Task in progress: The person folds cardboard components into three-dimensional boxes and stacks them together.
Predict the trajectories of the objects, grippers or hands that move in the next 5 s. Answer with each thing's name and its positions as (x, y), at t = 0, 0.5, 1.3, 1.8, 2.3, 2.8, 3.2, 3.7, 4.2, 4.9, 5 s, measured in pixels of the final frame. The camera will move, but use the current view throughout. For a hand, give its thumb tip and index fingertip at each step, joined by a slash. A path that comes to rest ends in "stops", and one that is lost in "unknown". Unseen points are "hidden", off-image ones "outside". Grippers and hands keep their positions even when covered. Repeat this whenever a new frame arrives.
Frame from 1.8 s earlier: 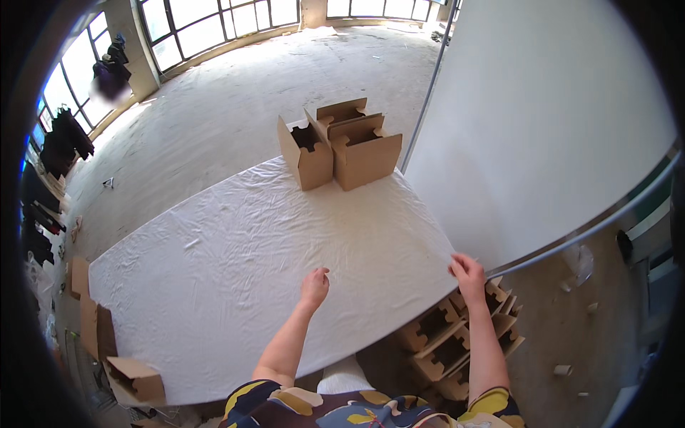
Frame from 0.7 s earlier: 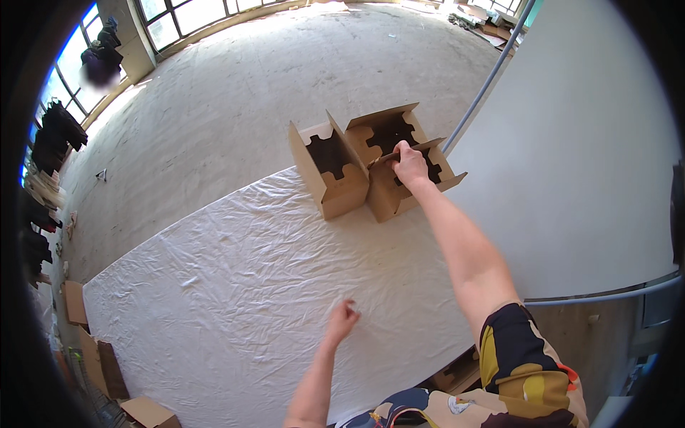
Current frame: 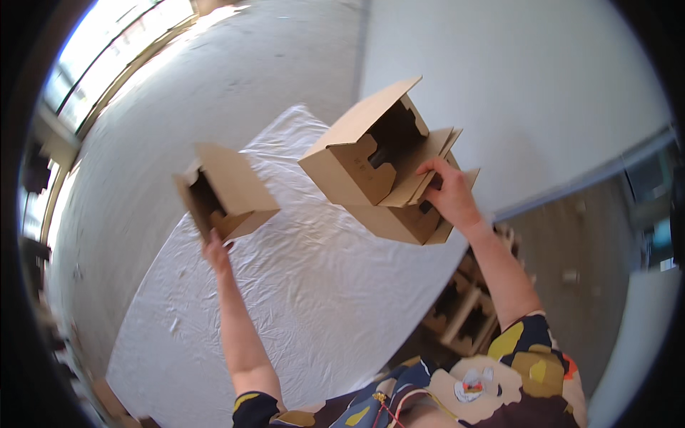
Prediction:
open cardboard box: (225, 195) (254, 229) (302, 259) (311, 259) (344, 269) (498, 293) (527, 280) (513, 254) (480, 263) (472, 271) (472, 271)
pair of open cardboard boxes: (391, 171) (517, 265) (472, 316) (461, 310) (454, 308) stops
left hand: (213, 229)/(212, 226) (246, 282)/(236, 272) (288, 306)/(279, 294) (292, 310)/(286, 298) (337, 325)/(321, 314) (459, 306)/(466, 292) (489, 288)/(495, 274) (455, 311)/(459, 297) (409, 343)/(410, 330) (379, 383)/(370, 376) (378, 388)/(370, 382)
right hand: (421, 188)/(421, 171) (527, 285)/(537, 277) (473, 326)/(475, 321) (459, 324)/(459, 317) (453, 322)/(454, 303) (500, 324)/(507, 307) (508, 293)/(513, 283) (507, 261)/(507, 252) (464, 263)/(473, 259) (471, 294)/(471, 287) (468, 297)/(467, 291)

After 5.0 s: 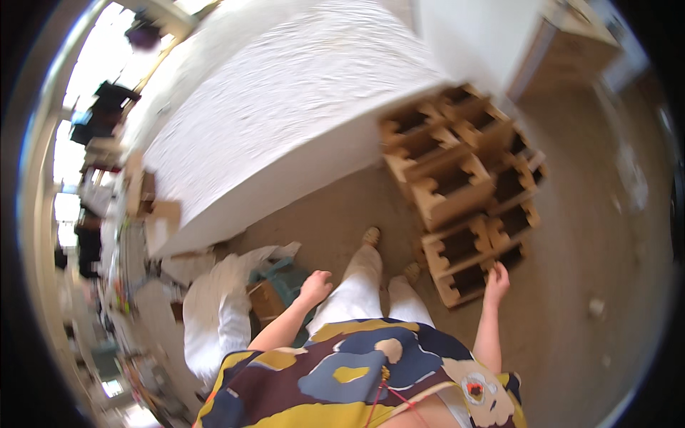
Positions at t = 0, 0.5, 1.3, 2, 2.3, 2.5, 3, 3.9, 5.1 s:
small open cardboard box: (163, 225) (163, 225) (163, 225) (163, 225) (163, 225) (163, 225) (176, 154) (271, 88) (250, 92)
left hand: (330, 285)/(330, 275) (313, 281)/(314, 270) (271, 286)/(270, 283) (238, 261)/(239, 260) (205, 243)/(205, 241) (192, 237)/(192, 234) (185, 230)/(186, 226) (192, 223)/(191, 219) (136, 207)/(144, 208)
right hand: (492, 268)/(496, 262) (421, 249)/(421, 244) (317, 203)/(315, 199) (236, 180)/(233, 179) (186, 192)/(172, 185) (172, 206)/(157, 203) (186, 163)/(183, 157) (287, 99)/(285, 92) (159, 187)/(168, 188)

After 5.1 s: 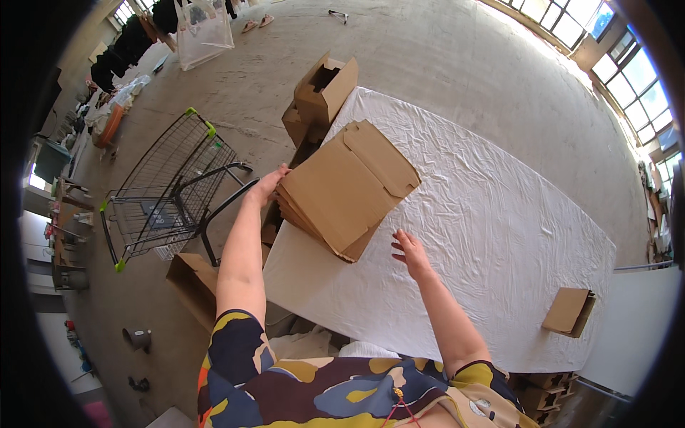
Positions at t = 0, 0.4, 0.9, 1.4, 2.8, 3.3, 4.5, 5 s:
stack of flat cardboard blanks: (348, 189) (352, 190) (362, 195) (436, 260) (513, 311) (509, 308) (504, 315) (513, 320)
left hand: (286, 165)/(291, 172) (294, 160)/(312, 171) (305, 195)/(316, 199) (383, 263)/(381, 250) (488, 295)/(483, 281) (480, 312)/(474, 286) (521, 279)/(519, 265) (524, 292)/(534, 273)
right hand: (399, 231)/(395, 232) (394, 214)/(386, 221) (397, 204)/(388, 206) (470, 267)/(457, 263) (540, 310)/(529, 297) (510, 318)/(528, 303) (473, 371)/(472, 359) (507, 368)/(505, 362)

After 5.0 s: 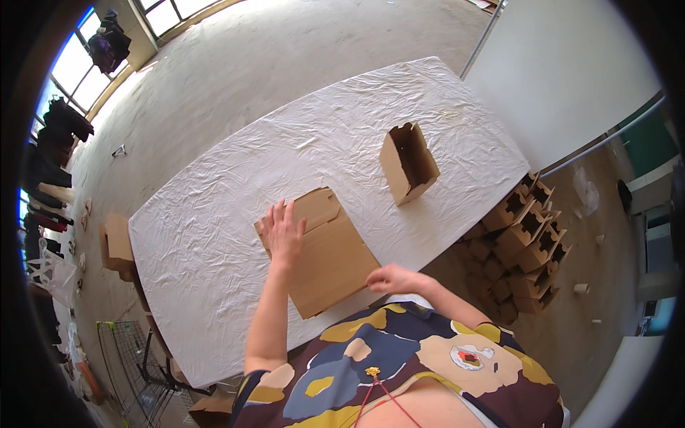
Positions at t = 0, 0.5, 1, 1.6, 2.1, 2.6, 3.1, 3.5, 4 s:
small open cardboard box: (409, 163) (406, 160) (442, 108) (454, 84) (450, 89) stops
foldable cardboard box blank: hidden hidden hidden hidden hidden hidden (315, 249) (316, 252) (332, 258)
left hand: (303, 222)/(289, 202) (288, 274)/(258, 266) (294, 283)/(268, 284) (308, 281)/(277, 285) (311, 275)/(280, 281) (315, 274)/(284, 274) (299, 272)/(270, 261) (297, 267)/(273, 256) (301, 272)/(288, 274)
right hand: (372, 289)/(368, 284) (417, 176)/(424, 163) (455, 123)/(457, 127) (463, 88)/(462, 93) (462, 93)/(463, 100) (402, 201)/(393, 195) (366, 239)/(356, 227) (366, 241)/(357, 227) (368, 233)/(361, 227)

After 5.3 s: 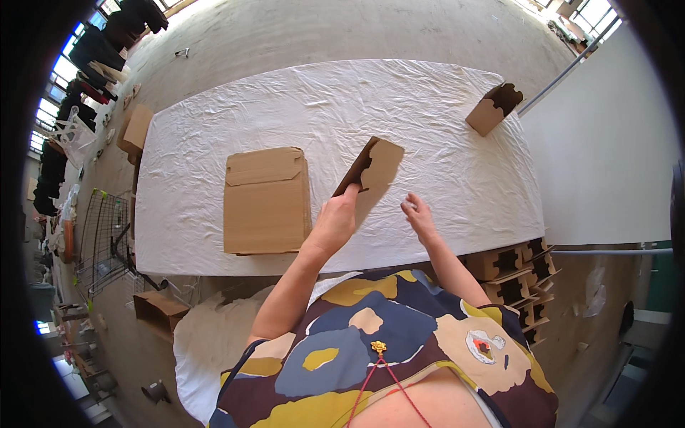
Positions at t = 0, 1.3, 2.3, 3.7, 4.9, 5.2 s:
foldable cardboard box blank: (366, 184) (388, 193) (385, 195) (379, 200) stops
left hand: (350, 206)/(356, 192) (376, 245)/(374, 242) (362, 191)/(354, 152) (380, 205)/(368, 169) (368, 183)/(371, 174) (366, 189)/(370, 173)
right hand: (401, 203)/(407, 194) (407, 185)/(413, 186) (404, 194)/(407, 192) (399, 197)/(401, 175) (401, 197)/(403, 175) (399, 182)/(404, 166)

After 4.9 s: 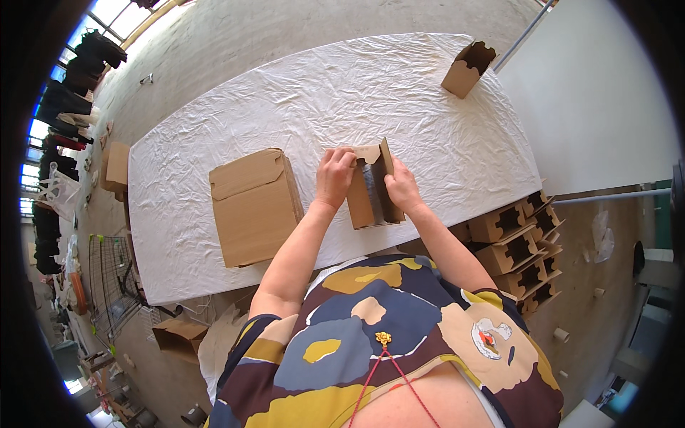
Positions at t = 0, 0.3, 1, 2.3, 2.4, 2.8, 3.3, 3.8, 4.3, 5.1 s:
left hand: (353, 167)/(353, 157) (352, 174)/(353, 157) (378, 216)/(355, 161) (357, 165)/(350, 139) (358, 161)/(352, 136) (350, 157)/(344, 149) (341, 189)/(336, 167) (361, 180)/(353, 166) (359, 179)/(354, 164) (358, 214)/(351, 200)
right hand: (389, 175)/(388, 151) (384, 160)/(387, 142) (387, 150)/(383, 137) (362, 167)/(369, 141) (361, 167)/(368, 141) (396, 196)/(404, 180) (395, 162)/(399, 149) (396, 157)/(397, 147) (400, 170)/(392, 161) (396, 195)/(399, 185)

